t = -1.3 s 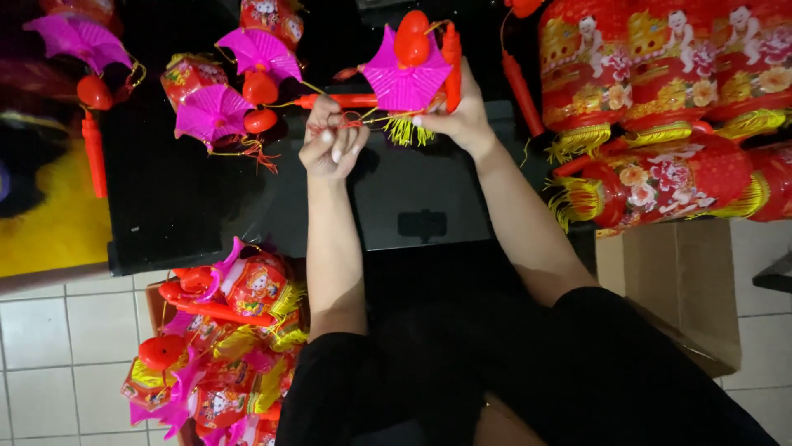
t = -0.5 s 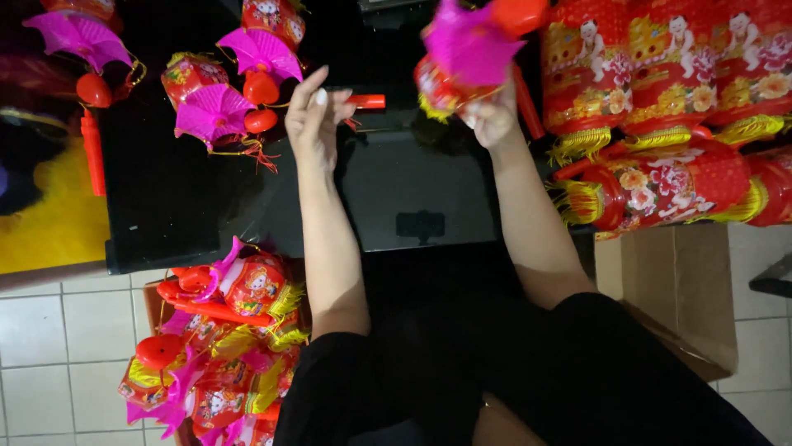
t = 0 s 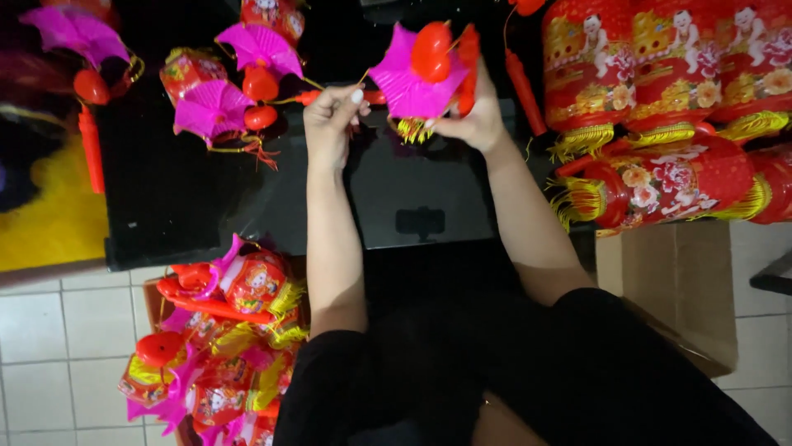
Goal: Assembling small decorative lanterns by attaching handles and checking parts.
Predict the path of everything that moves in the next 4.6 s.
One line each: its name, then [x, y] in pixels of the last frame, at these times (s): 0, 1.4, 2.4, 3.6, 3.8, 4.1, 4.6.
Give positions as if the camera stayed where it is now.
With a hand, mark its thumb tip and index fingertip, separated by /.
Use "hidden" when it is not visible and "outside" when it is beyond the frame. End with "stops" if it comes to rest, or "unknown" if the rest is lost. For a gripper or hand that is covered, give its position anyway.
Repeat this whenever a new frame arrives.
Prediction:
small red lantern with pink roof: [418, 87] [424, 88] [420, 86] [443, 75] [430, 88] [411, 102] [390, 92]
red tube lantern handle: [468, 72] [473, 83] [471, 88] [493, 61] [479, 79] [461, 78] [460, 85]
left hand: [359, 95]/[359, 91] [444, 131]/[440, 112] [416, 128]/[415, 136] [420, 135]/[410, 99] [415, 129]/[385, 70] [428, 142]/[392, 83] [361, 100]/[401, 82]
right hand: [425, 122]/[446, 50] [435, 127]/[454, 59] [440, 121]/[452, 56] [462, 105]/[471, 39] [452, 114]/[452, 52] [436, 125]/[433, 73] [464, 75]/[437, 64]

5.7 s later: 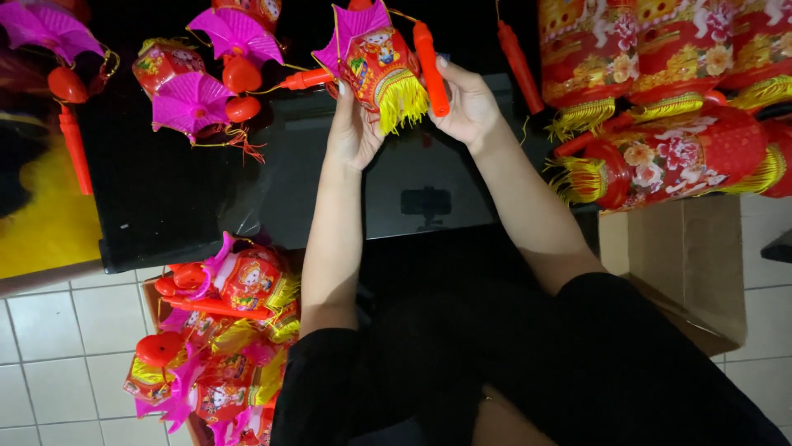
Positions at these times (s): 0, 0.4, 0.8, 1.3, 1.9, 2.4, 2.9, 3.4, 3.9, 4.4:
small red lantern with pink roof: [377, 64] [390, 71] [388, 73] [388, 83] [444, 161] [433, 163] [420, 117] [434, 118] [398, 133] [349, 139]
red tube lantern handle: [432, 72] [438, 64] [437, 63] [434, 68] [492, 143] [492, 143] [466, 120] [480, 123] [448, 135] [448, 111]
left hand: [346, 83]/[380, 63] [385, 107]/[368, 72] [396, 113]/[369, 72] [412, 114]/[375, 74] [432, 157]/[421, 182] [417, 203]/[427, 156] [421, 163]/[418, 127] [432, 172]/[430, 189] [405, 157]/[376, 125] [395, 158]/[346, 132]
right hand: [435, 61]/[414, 53] [437, 67]/[438, 50] [434, 68]/[432, 49] [426, 78]/[423, 61] [502, 161]/[495, 143] [477, 137]/[463, 110] [420, 160]/[424, 105] [454, 134]/[451, 92] [427, 144]/[419, 110] [457, 106]/[446, 102]

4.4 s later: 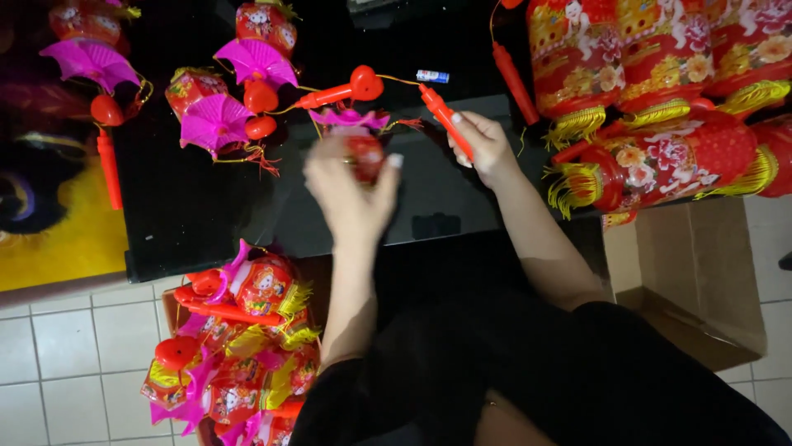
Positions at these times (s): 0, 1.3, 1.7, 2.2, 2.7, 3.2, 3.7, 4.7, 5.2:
small red lantern with pink roof: [356, 149] [315, 124] stops
red tube lantern handle: [448, 124] [446, 106] [452, 110] [447, 109] [442, 108] [442, 108] [444, 108] [402, 104] [408, 105]
left hand: [399, 165]/[353, 141] [428, 100]/[437, 82] [423, 98]/[433, 84] [417, 94]/[427, 80] [413, 94]/[421, 78] [416, 95]/[423, 78] [415, 94]/[424, 80] [381, 83]/[401, 88] [392, 75]/[405, 93]
right hand: [456, 119]/[446, 116] [472, 108]/[467, 125] [461, 116]/[467, 102] [459, 119]/[460, 123] [465, 117]/[465, 129] [471, 111]/[470, 94] [465, 115]/[456, 110] [438, 123]/[434, 123] [431, 69]/[426, 61]

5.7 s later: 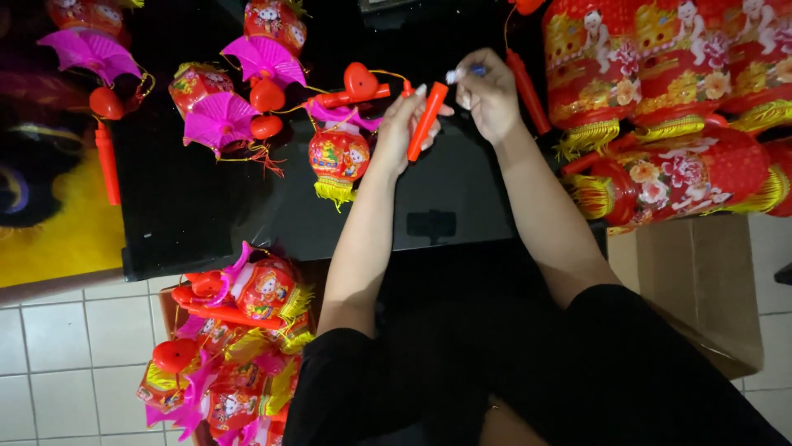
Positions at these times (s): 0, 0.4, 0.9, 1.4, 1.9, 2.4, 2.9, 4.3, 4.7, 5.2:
red tube lantern handle: [427, 121] [427, 129] [412, 90] [411, 100] [412, 99] [415, 95] [415, 100] [424, 100] [418, 103] [421, 111]
left hand: [425, 89]/[435, 108] [422, 89]/[428, 117] [389, 81]/[407, 78] [376, 81]/[382, 62] [370, 81]/[380, 62] [380, 80]/[386, 60] [375, 78]/[384, 62] [387, 86]/[385, 69] [394, 85]/[389, 74] [395, 91]/[396, 68]
right hand: [455, 74]/[460, 70] [445, 81]/[428, 79] [415, 113]/[411, 75] [415, 119]/[416, 103] [417, 111]/[417, 93] [423, 103]/[421, 79] [420, 108]/[418, 93] [428, 98]/[429, 110] [416, 111]/[425, 104] [425, 103]/[425, 111]

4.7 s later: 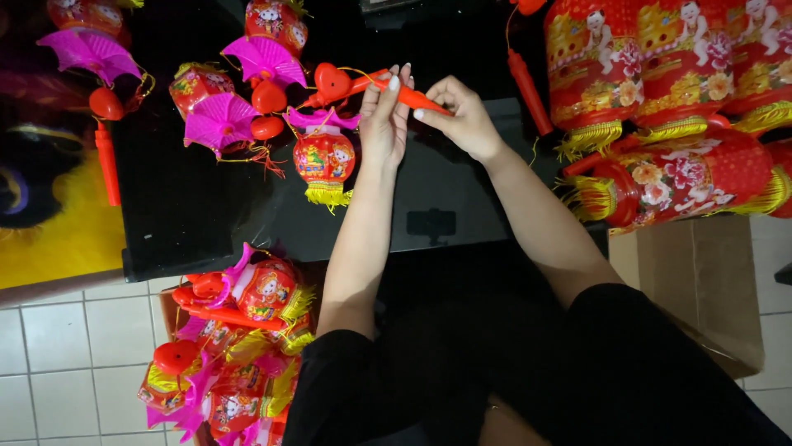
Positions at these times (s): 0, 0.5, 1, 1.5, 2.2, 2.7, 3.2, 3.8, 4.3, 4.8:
small red lantern with pink roof: [324, 155] [324, 155] [324, 155] [324, 155] [324, 155] [324, 155] [324, 155] [324, 155] [408, 90] [381, 141]
red tube lantern handle: [420, 102] [423, 110] [426, 110] [430, 113] [436, 120] [435, 132] [430, 116] [434, 117] [448, 100] [451, 102]
left hand: [396, 84]/[390, 73] [397, 90]/[398, 67] [401, 87]/[403, 75] [403, 90]/[405, 75] [405, 93]/[407, 73] [410, 102]/[413, 82] [408, 94]/[409, 76] [409, 97]/[413, 74] [375, 138]/[353, 116] [396, 139]/[348, 119]
right hand: [418, 110]/[427, 103] [427, 102]/[427, 110] [421, 106]/[419, 109] [427, 95]/[421, 109] [430, 98]/[421, 118] [429, 114]/[412, 128] [428, 91]/[420, 120] [430, 101]/[420, 107] [445, 85]/[436, 94] [450, 86]/[434, 96]

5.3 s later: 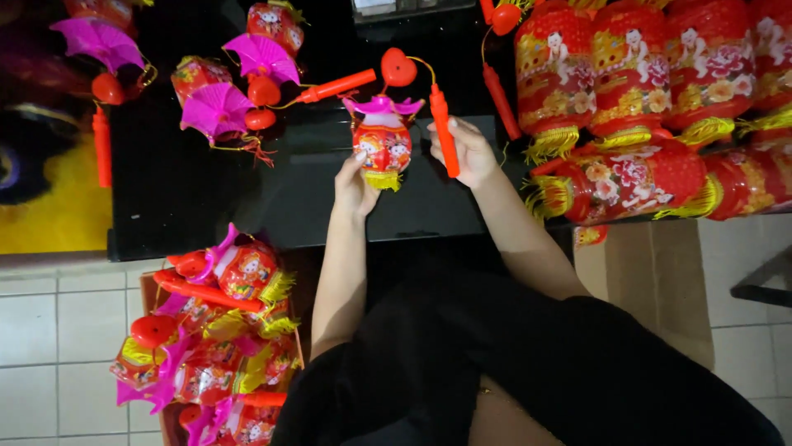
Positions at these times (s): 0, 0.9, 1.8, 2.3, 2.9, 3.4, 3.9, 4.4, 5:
small red lantern with pink roof: [382, 141] [410, 163] [411, 132] [415, 135] [414, 173] [413, 162] [350, 120] [326, 95] [326, 95]
red tube lantern handle: [445, 134] [464, 158] [462, 136] [460, 143] [461, 174] [464, 167] [464, 149] [458, 149] [443, 140]
left hand: [364, 150]/[378, 136] [388, 167]/[408, 156] [374, 133]/[422, 139] [416, 171]/[405, 131] [399, 217]/[410, 187] [427, 211]/[408, 159] [365, 151]/[324, 125] [454, 137]/[451, 116] [420, 116]/[424, 101]
right hand: [448, 119]/[434, 123] [472, 140]/[449, 152] [479, 123]/[452, 127] [467, 129]/[444, 131] [461, 195]/[461, 183] [456, 172]/[458, 154] [465, 134]/[457, 135] [460, 142]/[453, 139] [468, 146]/[456, 157]

